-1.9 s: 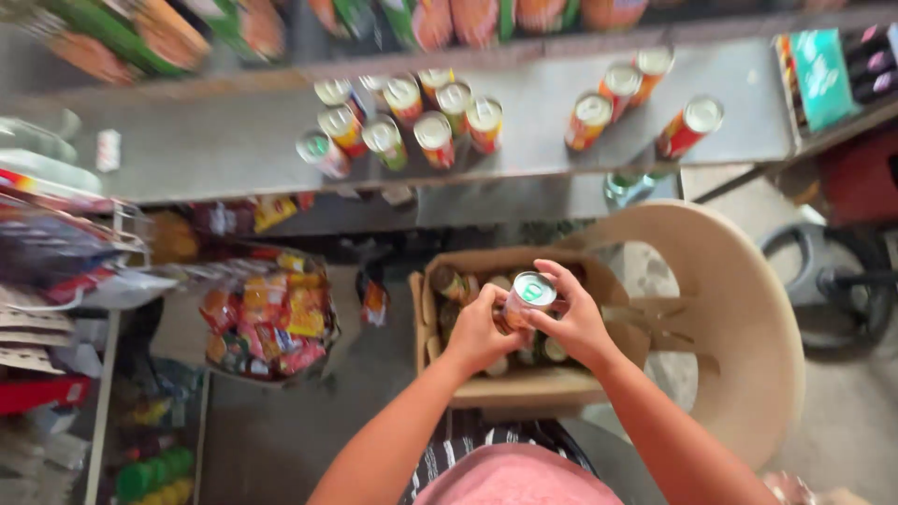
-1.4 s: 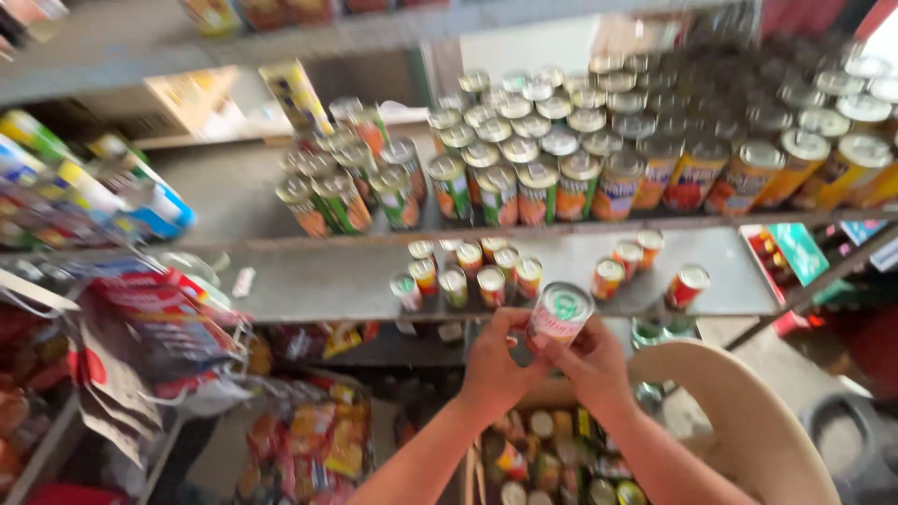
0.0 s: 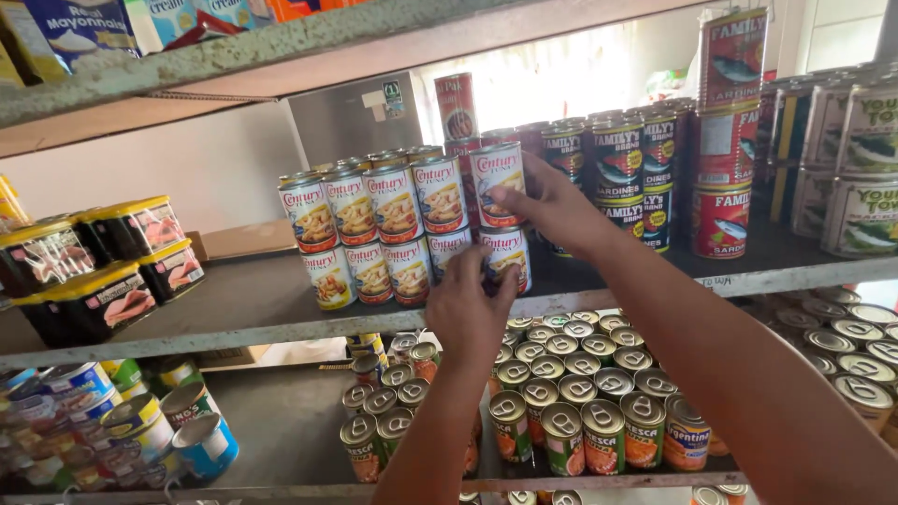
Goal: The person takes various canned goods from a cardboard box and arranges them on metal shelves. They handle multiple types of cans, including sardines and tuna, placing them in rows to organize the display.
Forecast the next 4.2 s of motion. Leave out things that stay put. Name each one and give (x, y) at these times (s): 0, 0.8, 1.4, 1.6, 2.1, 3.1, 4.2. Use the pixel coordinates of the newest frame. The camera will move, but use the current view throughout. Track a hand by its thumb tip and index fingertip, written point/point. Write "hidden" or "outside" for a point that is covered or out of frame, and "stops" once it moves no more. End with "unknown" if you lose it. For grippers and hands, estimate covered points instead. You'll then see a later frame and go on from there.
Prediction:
left hand: (514, 267)/(484, 250) (499, 265)/(494, 276) (502, 277)/(494, 282) (504, 290)/(494, 291) outside outside outside
right hand: (496, 193)/(490, 161) (494, 239)/(500, 216) (501, 237)/(515, 191) (556, 252)/(567, 255) outside outside outside

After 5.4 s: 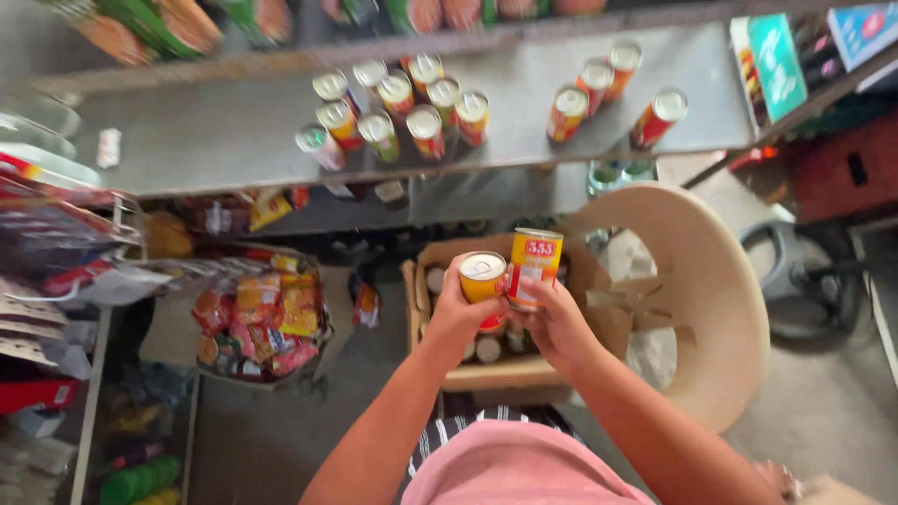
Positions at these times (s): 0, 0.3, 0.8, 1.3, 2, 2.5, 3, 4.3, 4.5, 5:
yellow-red 555 sardines can: (533, 268) (521, 225) (449, 68) hidden hidden hidden hidden hidden hidden hidden
yellow-red 555 sardines can: (484, 290) (418, 311) (192, 144) hidden outside outside outside hidden hidden hidden
left hand: (504, 304)/(488, 262) (468, 288)/(455, 223) (405, 179)/(312, 47) unknown
right hand: (530, 281)/(514, 273) (501, 253)/(502, 222) (492, 125)/(499, 24) unknown

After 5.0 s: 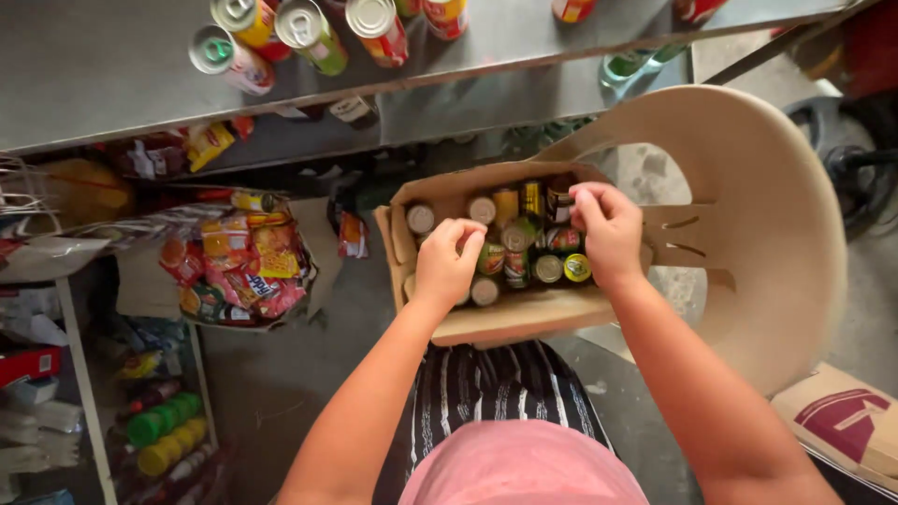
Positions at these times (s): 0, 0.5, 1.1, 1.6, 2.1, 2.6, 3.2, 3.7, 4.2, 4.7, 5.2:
yellow-red 555 sardines can: hidden hidden hidden (451, 272) (434, 246) (444, 235) (574, 225) (559, 228) (547, 231) (504, 195) (506, 103)
green-labelled can: (484, 292) (484, 292) (484, 292) (475, 265) (471, 264) (468, 260) (467, 259) (466, 258) (453, 254) (428, 246) (428, 246)
left hand: (480, 233)/(480, 229) (452, 259)/(452, 250) (462, 266)/(451, 240) (454, 244)/(453, 249) (428, 234)/(444, 217) (460, 214)/(455, 209) (497, 231)/(507, 190) (470, 263)/(465, 235) (507, 221)/(486, 201) (478, 179)/(478, 167) (468, 66)/(442, 9)
right hand: (580, 194)/(573, 193) (500, 258)/(502, 239) (477, 277)/(481, 244) (480, 267)/(464, 249) (484, 253)/(472, 238) (470, 261)/(469, 234) (562, 231)/(579, 216) (550, 234)/(565, 217) (544, 238)/(549, 214) (493, 215)/(508, 175) (493, 123)/(519, 81)

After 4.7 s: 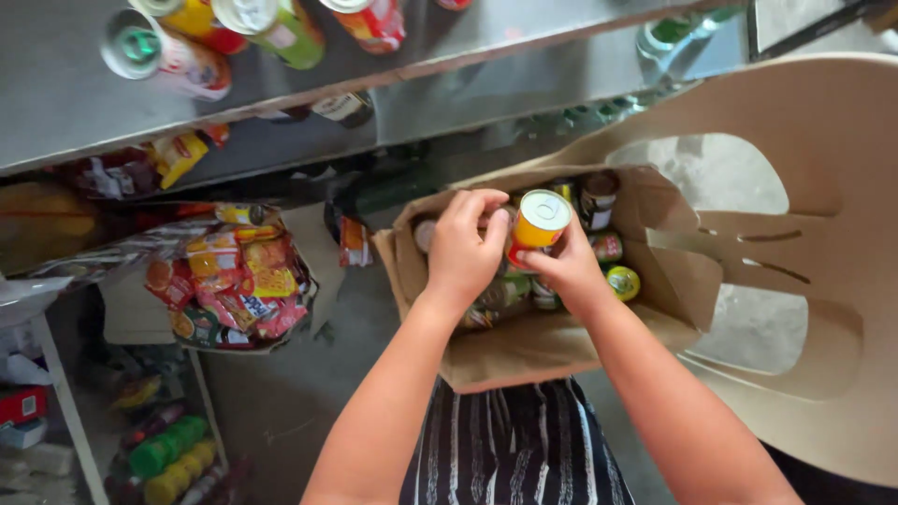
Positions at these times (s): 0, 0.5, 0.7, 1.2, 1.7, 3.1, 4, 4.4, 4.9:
yellow-red 555 sardines can: (537, 229) (534, 115) (529, 39) outside hidden hidden hidden hidden hidden
left hand: (502, 214)/(500, 199) (474, 78)/(434, 11) (477, 25)/outside outside (558, 43)/outside unknown
right hand: (523, 255)/(535, 204) (513, 143)/(539, 88) (502, 72)/(537, 10) outside outside unknown

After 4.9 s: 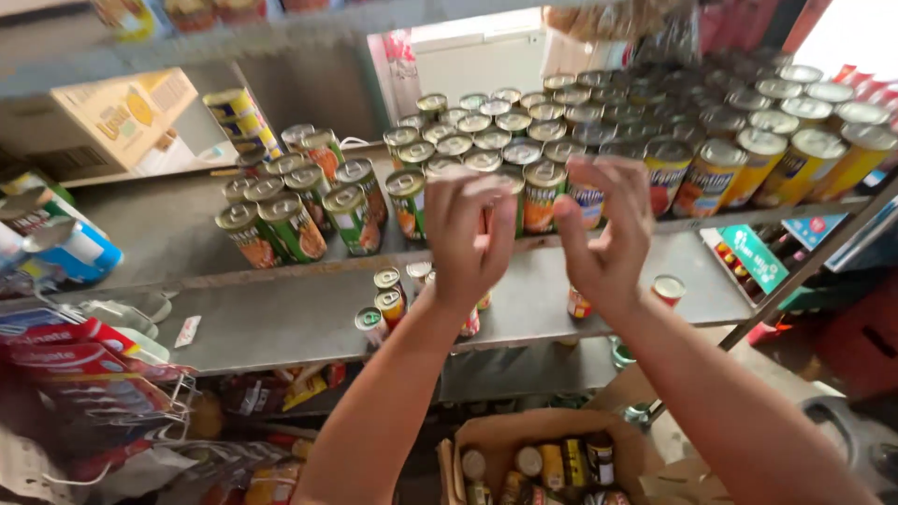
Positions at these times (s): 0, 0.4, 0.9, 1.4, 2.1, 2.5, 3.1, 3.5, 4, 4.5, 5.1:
yellow-red 555 sardines can: (429, 282) (429, 282) (429, 282) (429, 282) (483, 315) (502, 319) (523, 303) (533, 281) outside outside outside
yellow-red 555 sardines can: (454, 264) (454, 264) (454, 264) (449, 281) (443, 299) (442, 335) (453, 397) hidden hidden hidden outside
red-labelled can: (458, 309) (458, 309) (448, 310) (504, 308) stops
left hand: (506, 197)/(503, 189) (425, 303)/(422, 299) (424, 310)/(422, 297) (443, 297)/(434, 287) (458, 283)/(449, 268) (461, 307)/(452, 301) (513, 368)/(483, 321) (532, 365)/(494, 299) (629, 134)/outside outside outside
right hand: (562, 200)/(575, 168) (476, 315)/(479, 296) (444, 319)/(463, 287) (453, 323)/(474, 287) (475, 318)/(496, 292) (494, 319)/(511, 301) (519, 313)/(537, 270) (523, 306)/(551, 218) (633, 115)/outside outside outside

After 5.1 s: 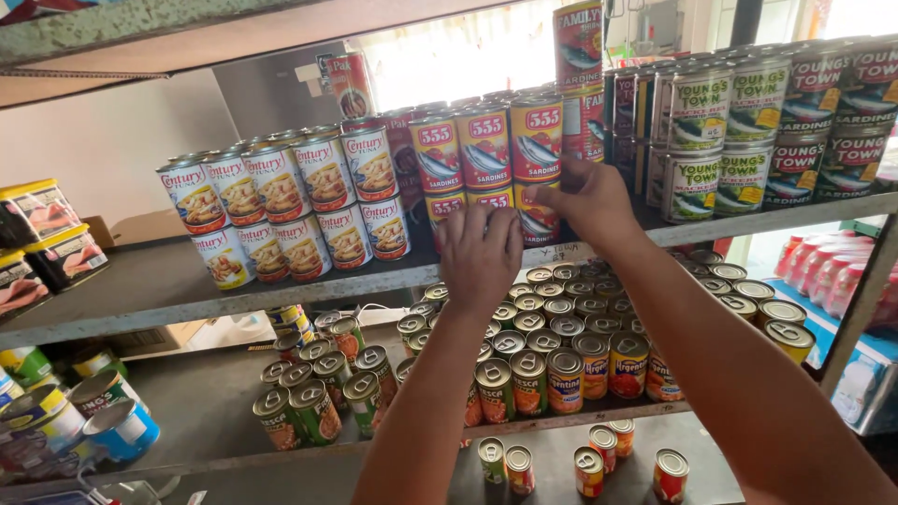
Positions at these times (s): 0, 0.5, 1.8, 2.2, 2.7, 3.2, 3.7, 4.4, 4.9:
yellow-red 555 sardines can: (398, 477) (398, 477) (398, 477) (398, 477) (398, 477) (401, 489) outside outside outside
yellow-red 555 sardines can: (588, 471) (588, 471) (588, 471) (588, 471) (588, 471) (588, 471) (588, 471) (601, 457) outside
left hand: (517, 223)/(510, 214) (514, 224)/(511, 215) (478, 396)/(471, 395) outside (406, 493)/(395, 474) (405, 496)/(400, 490) outside (621, 475)/(593, 446) outside
right hand: (531, 194)/(537, 168) (529, 195)/(542, 171) (512, 389)/(507, 370) outside outside/(430, 474) (426, 499)/(434, 465) outside/(557, 504) outside outside

